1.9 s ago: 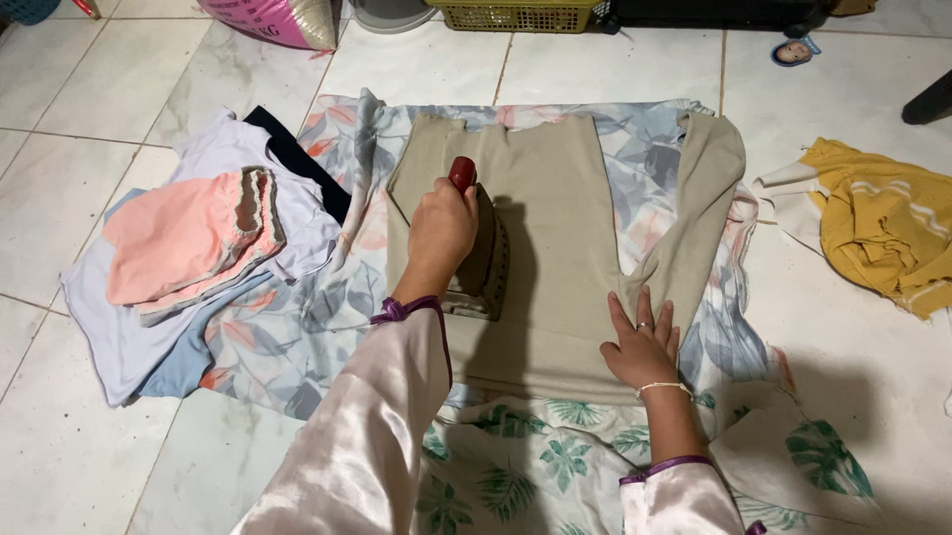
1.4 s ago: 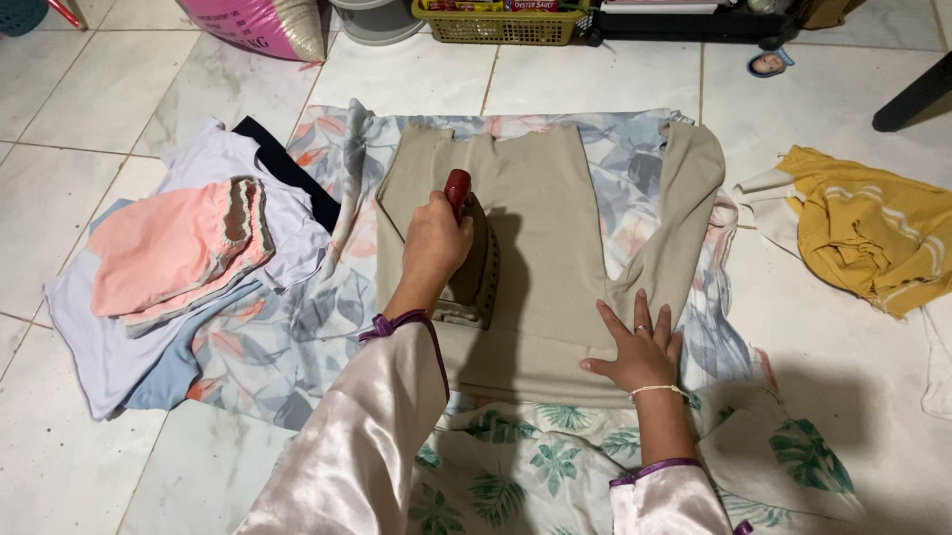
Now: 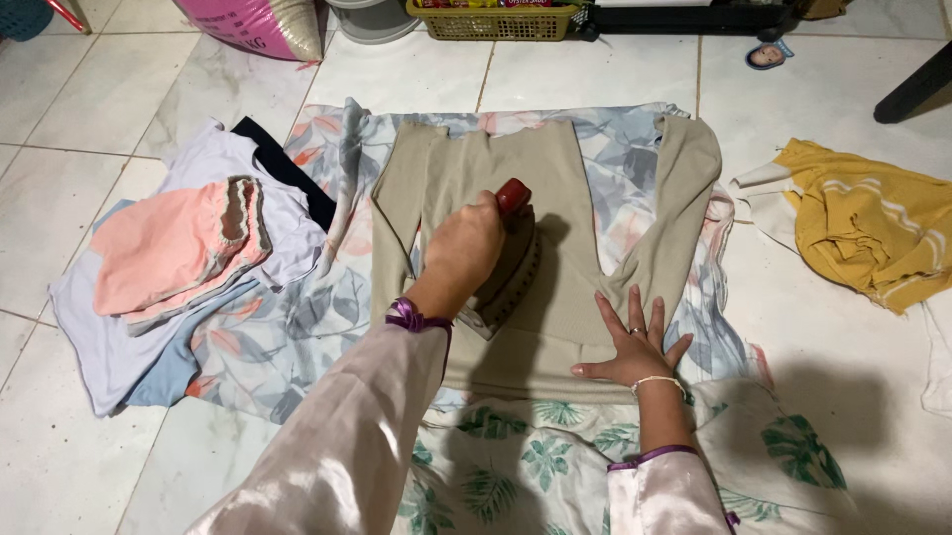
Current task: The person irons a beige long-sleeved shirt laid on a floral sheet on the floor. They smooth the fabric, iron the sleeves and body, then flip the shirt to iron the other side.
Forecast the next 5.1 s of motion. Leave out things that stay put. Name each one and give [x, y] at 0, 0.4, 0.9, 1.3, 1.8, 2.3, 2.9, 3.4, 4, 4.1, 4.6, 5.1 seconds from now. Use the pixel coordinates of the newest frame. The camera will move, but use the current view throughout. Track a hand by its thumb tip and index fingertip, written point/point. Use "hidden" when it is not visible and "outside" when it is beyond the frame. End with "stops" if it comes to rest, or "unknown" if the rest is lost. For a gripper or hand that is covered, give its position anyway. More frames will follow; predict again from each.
metal iron with red handle: [503, 267] [472, 250] [477, 229] [472, 235] [478, 238] [479, 247] [481, 259] [495, 284] [479, 297] [472, 300] [476, 303] [483, 338]
left hand: [491, 220]/[483, 214] [457, 202]/[448, 193] [464, 193]/[457, 187] [463, 190]/[455, 188] [473, 206]/[467, 190] [479, 220]/[476, 202] [493, 221]/[463, 213] [510, 235]/[478, 231] [491, 243]/[464, 232] [479, 247]/[453, 237] [479, 250]/[454, 248] [488, 318]/[469, 293]
right hand: [574, 382]/[599, 297] [573, 378]/[599, 296] [572, 378]/[600, 296] [571, 376]/[601, 294] [600, 281]/[599, 257] [621, 254]/[609, 242] [602, 378]/[610, 314] [571, 377]/[587, 299] [572, 378]/[591, 296] [572, 378]/[592, 296] [612, 369]/[637, 311] [647, 380]/[651, 376]

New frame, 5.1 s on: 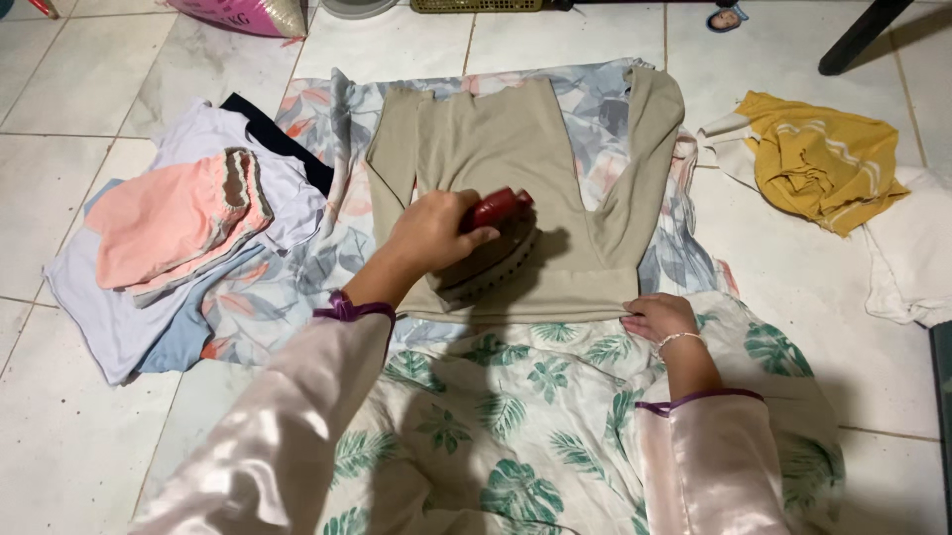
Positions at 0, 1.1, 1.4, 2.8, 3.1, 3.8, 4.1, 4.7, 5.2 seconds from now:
metal iron with red handle: [488, 253] [412, 289] [384, 291] [474, 279] [410, 286] [449, 241] [506, 194] [466, 228] [435, 170]
left hand: [492, 233]/[473, 214] [417, 254]/[393, 249] [367, 259]/[344, 255] [480, 254]/[461, 246] [414, 254]/[390, 251] [462, 186]/[432, 189] [513, 139]/[492, 147] [473, 165]/[449, 175] [413, 158]/[390, 167]
right hand: [629, 303]/[632, 302] [635, 309]/[645, 295] [627, 305]/[628, 280] [634, 315]/[627, 287] [633, 317]/[627, 289] [630, 280]/[621, 257] [556, 294]/[576, 249] [559, 296]/[579, 249] [573, 284]/[573, 267]

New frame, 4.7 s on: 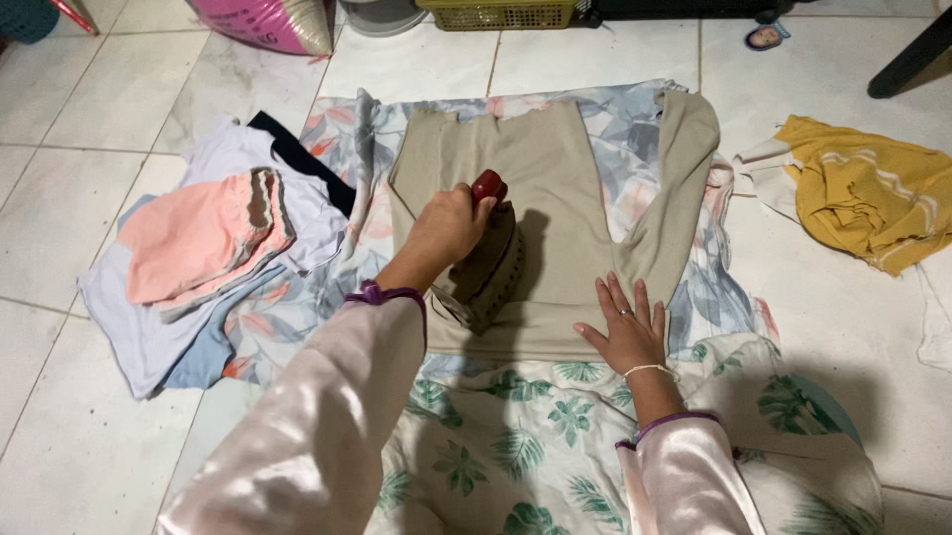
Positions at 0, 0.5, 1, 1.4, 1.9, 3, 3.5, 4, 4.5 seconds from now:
metal iron with red handle: [482, 260] [450, 207] [407, 283] [319, 237] [342, 272] [335, 308] stops
left hand: [492, 197]/[467, 204] [428, 195]/[405, 202] [398, 235]/[376, 242] [312, 242]/[302, 252] [374, 317]/[353, 317] [509, 341]/[486, 270] [500, 351]/[485, 271] [500, 352]/[489, 276] [497, 353]/[486, 280]
right hand: [577, 329]/[600, 281] [593, 318]/[594, 300] [602, 320]/[604, 295] [601, 323]/[601, 294] [600, 329]/[606, 295] [537, 366]/[546, 280] [536, 377]/[531, 291] [539, 375]/[529, 294] [541, 370]/[533, 291]

